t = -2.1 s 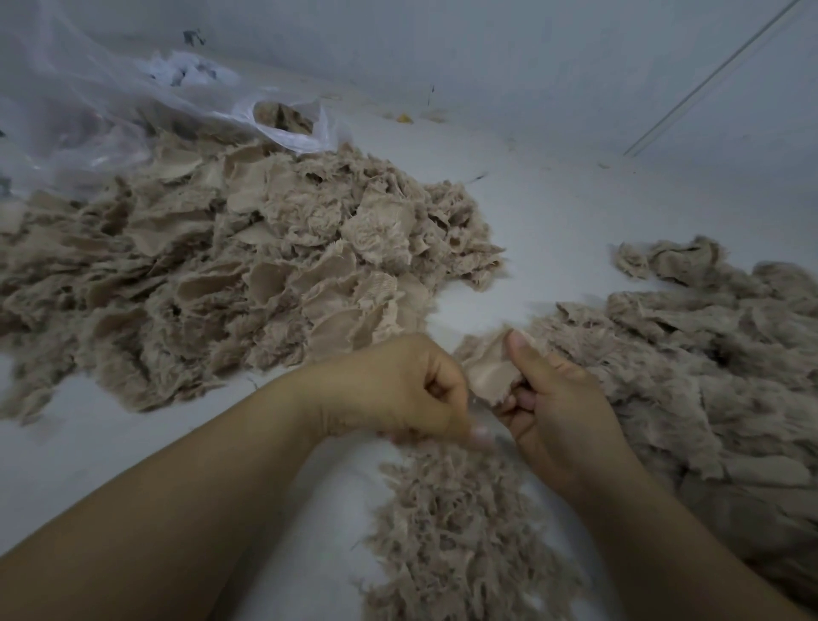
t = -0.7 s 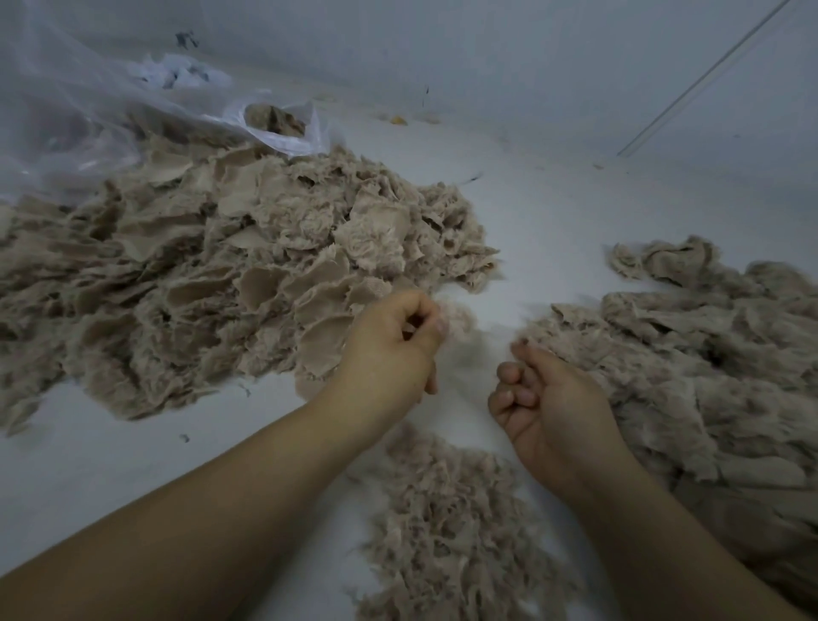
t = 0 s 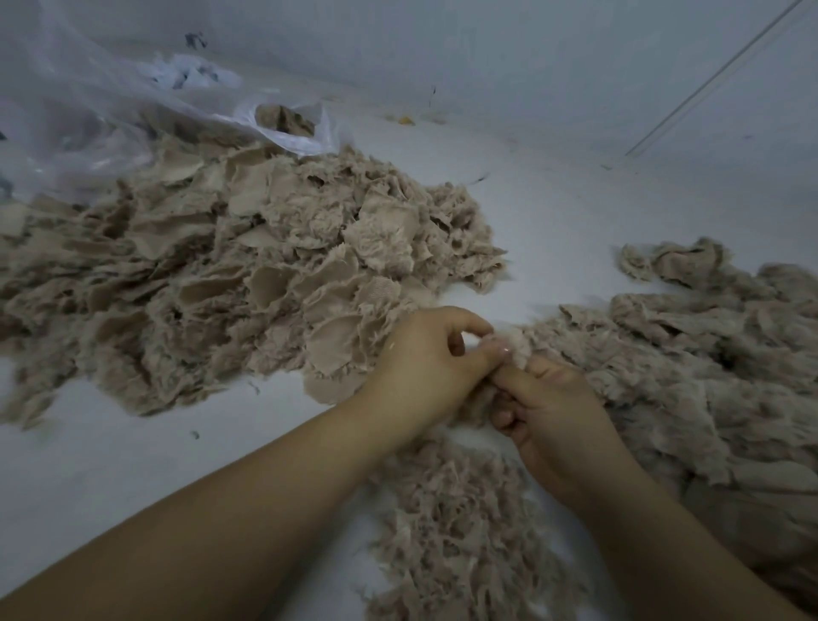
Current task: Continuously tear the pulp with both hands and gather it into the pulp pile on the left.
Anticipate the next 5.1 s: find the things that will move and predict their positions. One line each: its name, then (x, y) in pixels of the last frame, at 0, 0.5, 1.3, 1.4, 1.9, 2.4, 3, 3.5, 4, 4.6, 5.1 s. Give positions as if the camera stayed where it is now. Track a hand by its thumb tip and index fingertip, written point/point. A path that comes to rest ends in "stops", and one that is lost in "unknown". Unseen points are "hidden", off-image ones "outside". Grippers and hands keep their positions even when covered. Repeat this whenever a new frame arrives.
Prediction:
beige pulp piece: (507, 348) (504, 349) (492, 352) (498, 338) (488, 353) (488, 341) (422, 301) (384, 327) (384, 327) hidden hidden
beige pulp piece: hidden hidden hidden hidden hidden hidden hidden hidden (506, 358) (467, 368) (465, 358)
left hand: (506, 340)/(495, 336) (488, 315)/(469, 356) (480, 311)/(463, 347) (499, 326)/(473, 342) (492, 375)/(471, 393) (511, 395)/(468, 418) (411, 313)/(418, 329) (523, 347)/(555, 314) (489, 352)/(479, 355) (454, 334)/(465, 342) (432, 315)/(448, 333)
right hand: (484, 355)/(495, 380) (483, 356)/(493, 374) (485, 351)/(509, 387) (493, 344)/(515, 383) (503, 342)/(515, 386) (484, 354)/(496, 383) (521, 346)/(499, 353) (540, 344)/(523, 341) (533, 344)/(521, 338) (487, 356)/(489, 326) (484, 353)/(493, 371)

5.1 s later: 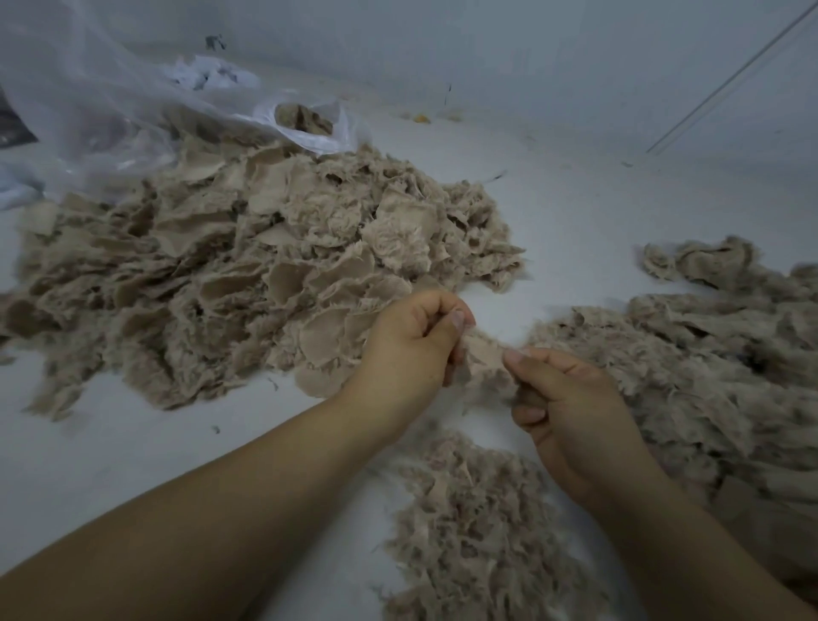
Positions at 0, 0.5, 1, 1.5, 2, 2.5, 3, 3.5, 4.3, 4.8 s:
beige pulp piece: (483, 359) (498, 355) (493, 355) (501, 347) (502, 345) (416, 329) (416, 321) (416, 321) hidden hidden
beige pulp piece: hidden hidden hidden hidden hidden hidden hidden (527, 353) (532, 350) (512, 319)
left hand: (451, 314)/(467, 332) (490, 339)/(461, 370) (472, 333)/(471, 345) (505, 361)/(480, 386) (493, 331)/(479, 353) (402, 311)/(400, 313) (534, 349)/(546, 339) (490, 344)/(498, 353) (511, 330)/(509, 340) (480, 328)/(495, 316)
right hand: (504, 353)/(513, 372) (516, 346)/(511, 368) (502, 343)/(496, 378) (516, 338)/(495, 377) (508, 345)/(488, 371) (530, 342)/(513, 362) (549, 343)/(525, 329) (559, 348)/(559, 344) (556, 351)/(562, 354) (539, 325)/(531, 350)

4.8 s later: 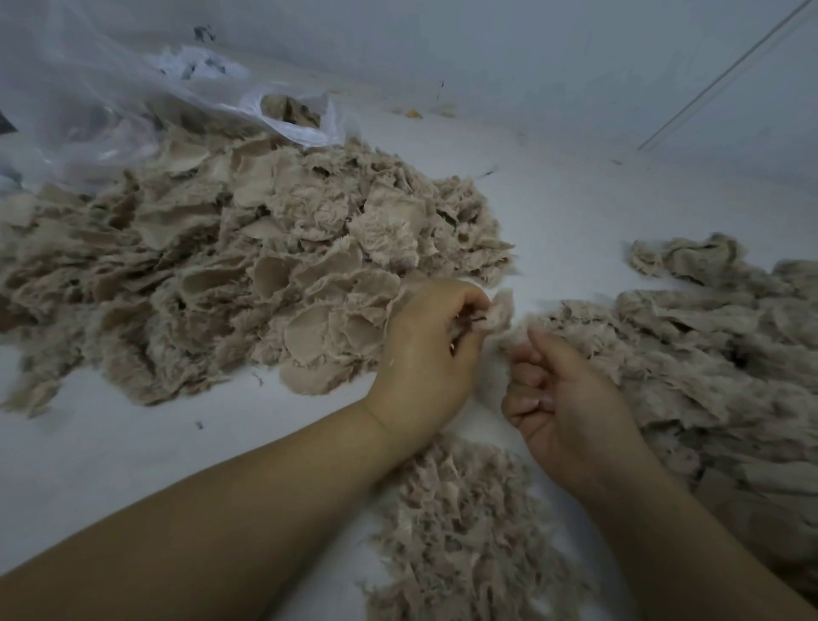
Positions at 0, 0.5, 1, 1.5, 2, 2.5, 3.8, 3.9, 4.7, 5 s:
beige pulp piece: (498, 314) (490, 337) (478, 343) (495, 358) (465, 372) (460, 364) hidden hidden hidden hidden
beige pulp piece: hidden hidden hidden hidden hidden hidden (471, 335) (476, 343) (472, 356) (473, 358)
left hand: (467, 323)/(481, 310) (507, 341)/(475, 339) (416, 278)/(427, 303) (422, 274)/(419, 314) (440, 296)/(436, 317) (459, 342)/(444, 351) (426, 330)/(446, 330) (436, 342)/(460, 331) (459, 344)/(463, 336) (443, 341)/(475, 326)
right hand: (526, 320)/(518, 344) (496, 338)/(485, 359) (518, 340)/(527, 363) (510, 342)/(510, 359) (484, 348)/(477, 380) (482, 336)/(469, 376) (486, 325)/(514, 363) (478, 320)/(511, 365) (469, 346)/(472, 355) (473, 365)/(483, 367)

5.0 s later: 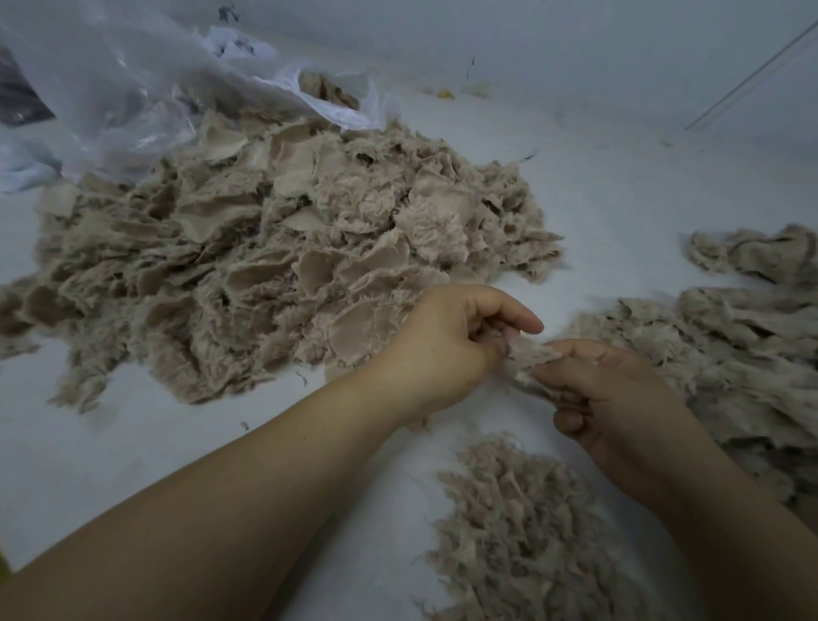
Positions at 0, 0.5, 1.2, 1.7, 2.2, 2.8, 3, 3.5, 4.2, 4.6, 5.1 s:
beige pulp piece: (530, 362) (534, 366) (564, 358) (554, 360) (538, 368) hidden hidden hidden hidden hidden hidden
beige pulp piece: hidden hidden hidden hidden hidden hidden hidden hidden (553, 340) (534, 337) (538, 324)
left hand: (496, 343)/(535, 328) (485, 320)/(510, 314) (496, 343)/(511, 336) (558, 374)/(522, 368) (503, 334)/(510, 342) (427, 311)/(440, 313) (458, 335)/(463, 325) (562, 352)/(556, 351) (525, 339)/(539, 340) (495, 310)/(516, 323) (507, 306)/(515, 323)
right hand: (527, 369)/(543, 372) (542, 354)/(551, 377) (564, 336)/(586, 369) (549, 338)/(554, 375) (544, 341)/(570, 394) (584, 343)/(583, 348) (599, 345)/(606, 349) (593, 343)/(596, 348) (541, 362)/(544, 365) (563, 344)/(566, 355) (538, 345)/(556, 384)

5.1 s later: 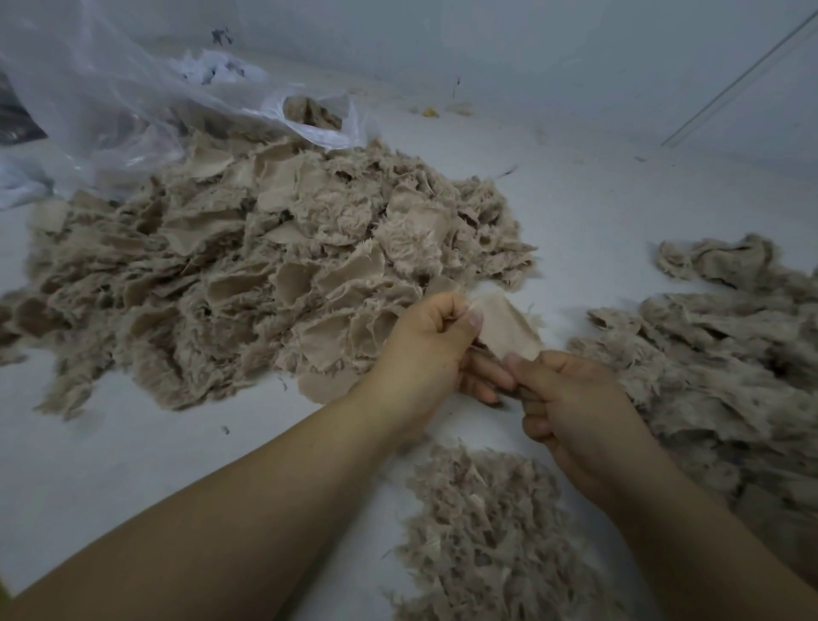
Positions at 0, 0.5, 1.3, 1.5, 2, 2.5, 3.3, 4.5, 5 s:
beige pulp piece: (502, 328) (433, 332) (372, 328) hidden hidden hidden hidden hidden hidden
beige pulp piece: hidden (510, 354) (505, 351) (482, 354) (492, 350) (494, 353) (496, 349) hidden hidden
beige pulp piece: hidden hidden hidden hidden hidden hidden hidden (506, 358) (503, 375)
left hand: (476, 312)/(484, 328) (400, 314)/(406, 302) (488, 346)/(503, 344) (466, 316)/(481, 331) (483, 323)/(480, 338) (451, 301)/(447, 350) (483, 331)/(469, 318) (487, 341)/(508, 346) (494, 335)/(506, 339)
right hand: (507, 349)/(521, 385) (522, 349)/(518, 375) (514, 365)/(512, 374) (529, 354)/(528, 365) (513, 337)/(505, 341) (516, 341)/(518, 367) (514, 345)/(537, 392) (518, 359)/(497, 348) (498, 353)/(499, 373)

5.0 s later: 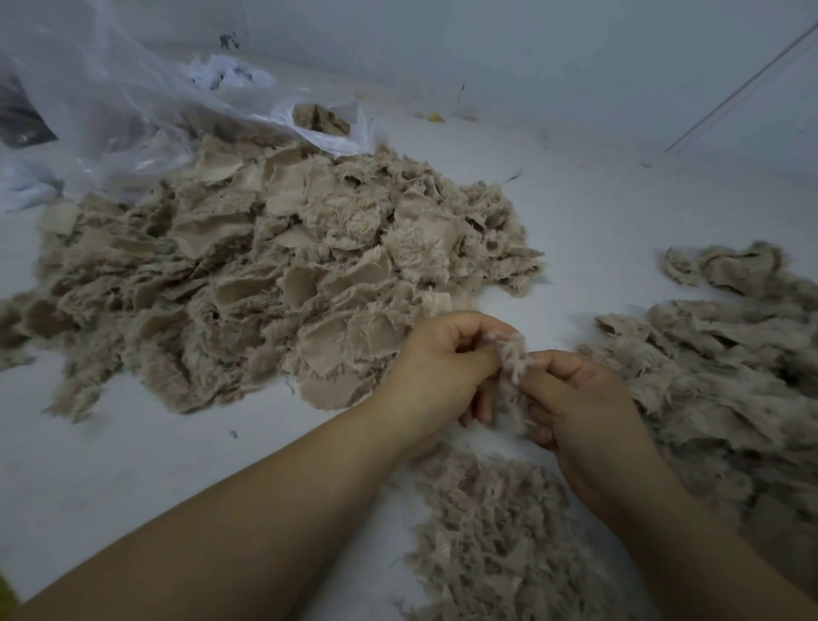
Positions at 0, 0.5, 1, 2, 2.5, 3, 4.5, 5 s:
beige pulp piece: (511, 382) (520, 382) (504, 375) (543, 366) (465, 337) (453, 325) hidden hidden
beige pulp piece: hidden hidden hidden hidden hidden hidden (523, 375) (562, 360)
left hand: (503, 342)/(515, 346) (463, 348)/(484, 347) (480, 337)/(488, 348) (509, 499)/(510, 482) (460, 314)/(465, 320) (570, 375)/(583, 351) (524, 337)/(519, 353) (504, 332)/(498, 351)
right hand: (507, 360)/(508, 380) (520, 357)/(526, 378) (517, 356)/(522, 376) (558, 329)/(548, 366) (576, 339)/(549, 361) (621, 354)/(615, 340) (541, 331)/(539, 386) (579, 335)/(555, 358)

